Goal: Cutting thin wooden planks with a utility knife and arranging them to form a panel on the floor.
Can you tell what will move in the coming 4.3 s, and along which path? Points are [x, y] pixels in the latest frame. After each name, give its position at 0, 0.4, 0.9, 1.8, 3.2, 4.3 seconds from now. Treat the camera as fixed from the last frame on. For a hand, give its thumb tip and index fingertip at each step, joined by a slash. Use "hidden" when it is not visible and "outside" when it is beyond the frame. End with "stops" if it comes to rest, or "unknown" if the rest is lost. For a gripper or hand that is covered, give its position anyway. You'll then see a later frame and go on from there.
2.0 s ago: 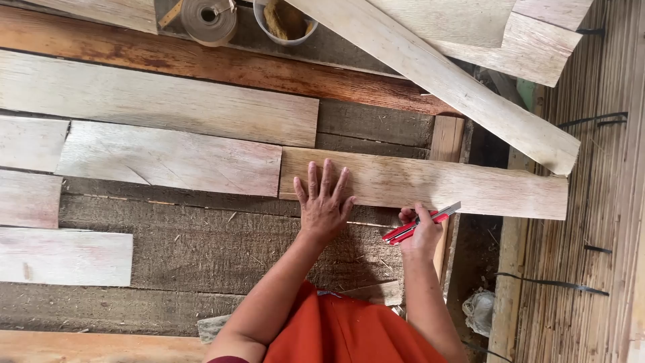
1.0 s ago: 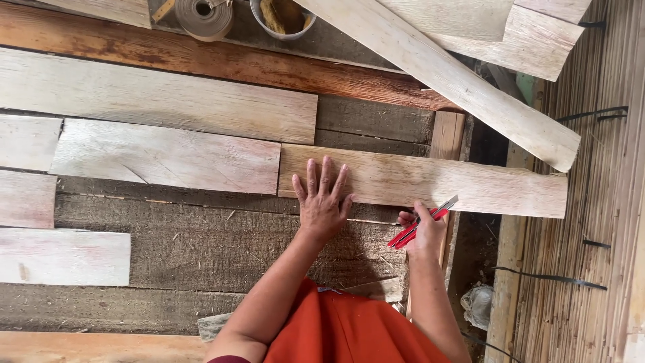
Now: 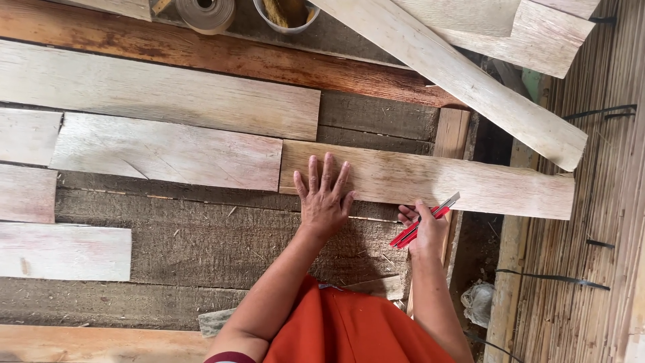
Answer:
red utility knife: [423, 222] [422, 228] [420, 229] [374, 294] [381, 279] [470, 278]
narrow grey wooden straightedge: [365, 288] [365, 288] [365, 288] [341, 299] [327, 224] [459, 225]
left hand: [355, 194]/[348, 163] [354, 194]/[348, 162] [354, 192]/[347, 162] [342, 194]/[359, 170] [381, 193]/[361, 181] [377, 185]/[370, 170]
right hand: [418, 201]/[421, 205] [417, 209]/[424, 214] [416, 211]/[421, 209] [362, 308]/[358, 289] [361, 275]/[373, 253] [457, 279]/[462, 260]

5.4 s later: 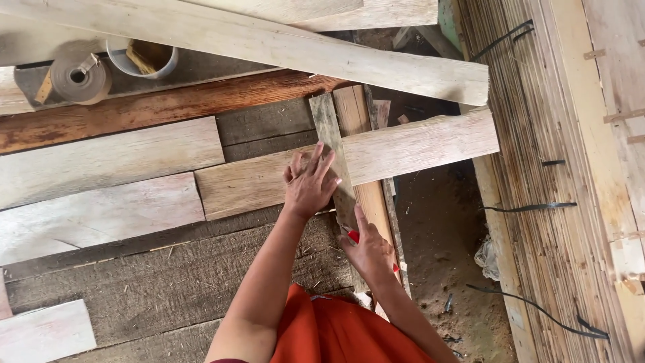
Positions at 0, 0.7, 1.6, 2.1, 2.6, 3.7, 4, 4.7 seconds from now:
red utility knife: [363, 244] [363, 244] [368, 247] [367, 170] [348, 155] [349, 182] [353, 195] [348, 150]
left hand: [336, 181]/[332, 154] [336, 181]/[332, 153] [337, 181]/[331, 154] [335, 181]/[330, 155] [339, 190]/[335, 156] stops
right hand: [341, 238]/[357, 207] [337, 241]/[357, 206] [341, 241]/[357, 207] [359, 175]/[362, 172] [344, 163]/[350, 159] [346, 192]/[351, 190] [353, 209]/[355, 207] [345, 161]/[350, 162]

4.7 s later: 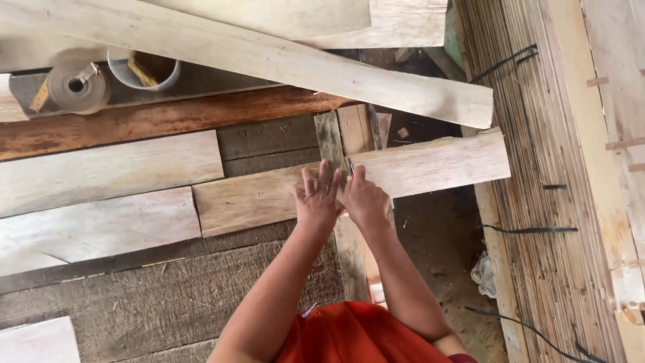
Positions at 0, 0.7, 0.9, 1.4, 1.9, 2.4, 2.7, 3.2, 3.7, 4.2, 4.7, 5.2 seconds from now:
red utility knife: [352, 169] [347, 168] [348, 172] [354, 203] [356, 214] [361, 201] [349, 168] [348, 167] [349, 165] [348, 164] [350, 186] [353, 206]
right hand: [348, 182]/[353, 182] [339, 177]/[349, 179] [344, 185]/[349, 187] [352, 215]/[355, 217] [354, 229]/[358, 231] [356, 211]/[363, 214] [344, 177]/[349, 179] [343, 176]/[350, 178] [344, 176]/[350, 177] [343, 176]/[349, 176] [345, 201]/[354, 198] [352, 217]/[357, 219]

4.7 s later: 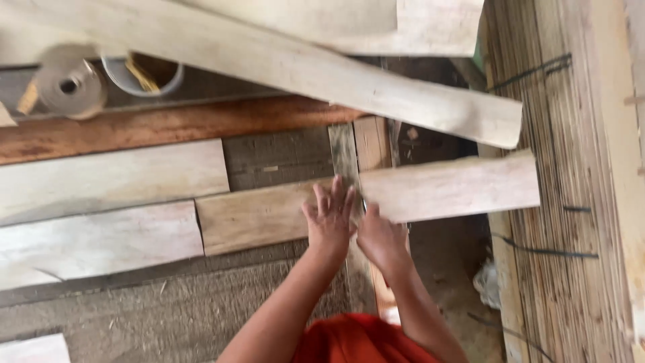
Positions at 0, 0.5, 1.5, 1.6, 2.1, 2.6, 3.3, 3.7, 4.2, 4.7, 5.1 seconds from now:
red utility knife: [365, 207] [366, 227] [422, 242] [423, 242] [446, 252] [416, 293] [357, 262] [365, 278] [349, 304] [356, 207] [336, 194]
narrow grey wooden straightedge: [353, 222] [352, 218] [351, 223] [351, 222] [350, 225] [349, 218] [354, 219] [361, 216] [273, 264] stops
short pale wooden plank piece: [450, 189] [450, 189] [456, 191] [463, 193] [493, 195] [426, 239] [284, 259] [273, 267] [309, 256] [340, 158] [314, 150]
left hand: [354, 231]/[351, 191] [359, 233]/[350, 190] [351, 233]/[348, 189] [351, 233]/[348, 188] [353, 235]/[348, 191] [309, 212]/[329, 190] [261, 254]/[263, 248] [238, 273]/[239, 259] [280, 244]/[286, 235] [262, 217]/[244, 188] [279, 191]/[267, 167]
right hand: [359, 223]/[368, 219] [366, 240]/[370, 241] [431, 212]/[438, 218] [433, 212]/[440, 217] [457, 225]/[470, 219] [420, 264]/[425, 268] [339, 272]/[359, 257] [365, 279]/[367, 273] [334, 277]/[342, 283] [354, 180]/[360, 181] [331, 168]/[338, 169]

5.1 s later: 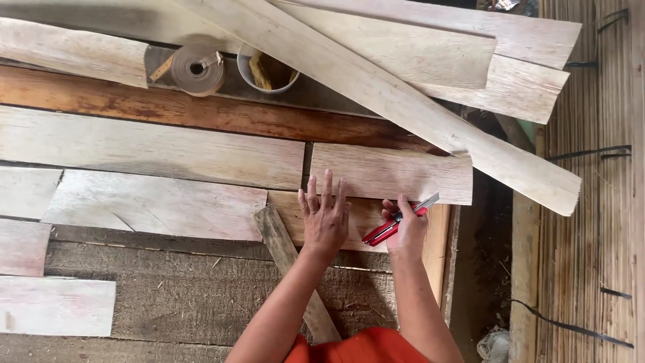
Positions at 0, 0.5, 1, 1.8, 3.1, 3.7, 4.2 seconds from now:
red utility knife: [399, 221] [395, 221] [401, 230] [405, 238] [413, 237] [441, 180] [452, 181]
narrow grey wooden straightedge: [294, 272] [294, 272] [294, 272] [294, 272] [390, 239] [394, 224] [394, 224]
short pale wooden plank piece: [391, 175] [383, 174] [380, 174] [377, 174] stops
long pale wooden plank: [368, 89] [368, 89] [368, 89] [368, 89] [368, 89] [373, 73] [408, 64]
left hand: [349, 205]/[344, 180] [346, 202]/[340, 178] [345, 202]/[339, 179] [343, 203]/[338, 179] [382, 223]/[387, 202] [409, 132]/[394, 129] [418, 122]/[406, 110]
right hand: [401, 195]/[405, 198] [392, 196]/[397, 198] [401, 205]/[400, 208] [405, 213]/[404, 212] [397, 240]/[417, 227] [448, 159]/[452, 152] [452, 158]/[450, 155]

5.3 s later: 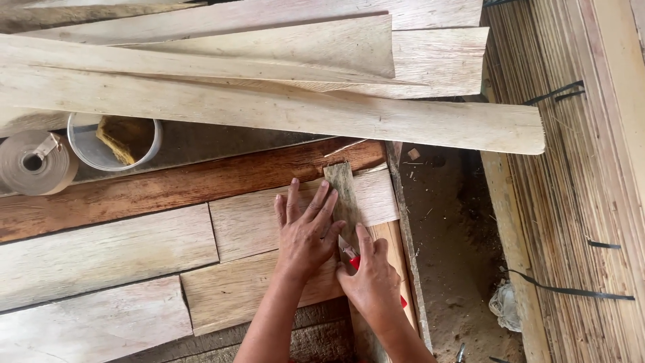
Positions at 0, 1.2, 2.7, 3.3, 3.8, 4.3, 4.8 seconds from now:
red utility knife: [361, 267] [365, 289] [382, 246] [359, 194] [358, 190] [357, 190] [355, 194]
narrow grey wooden straightedge: [353, 252] [350, 245] [354, 266] stops
left hand: [342, 223]/[335, 193] [343, 224]/[337, 193] [347, 230]/[340, 194] [346, 241]/[345, 198] stops
right hand: [337, 265]/[360, 224] [340, 282]/[367, 248] [373, 241]/[373, 233] [358, 204]/[362, 203] [356, 203]/[362, 201] [356, 201]/[360, 202] [355, 212]/[355, 209]

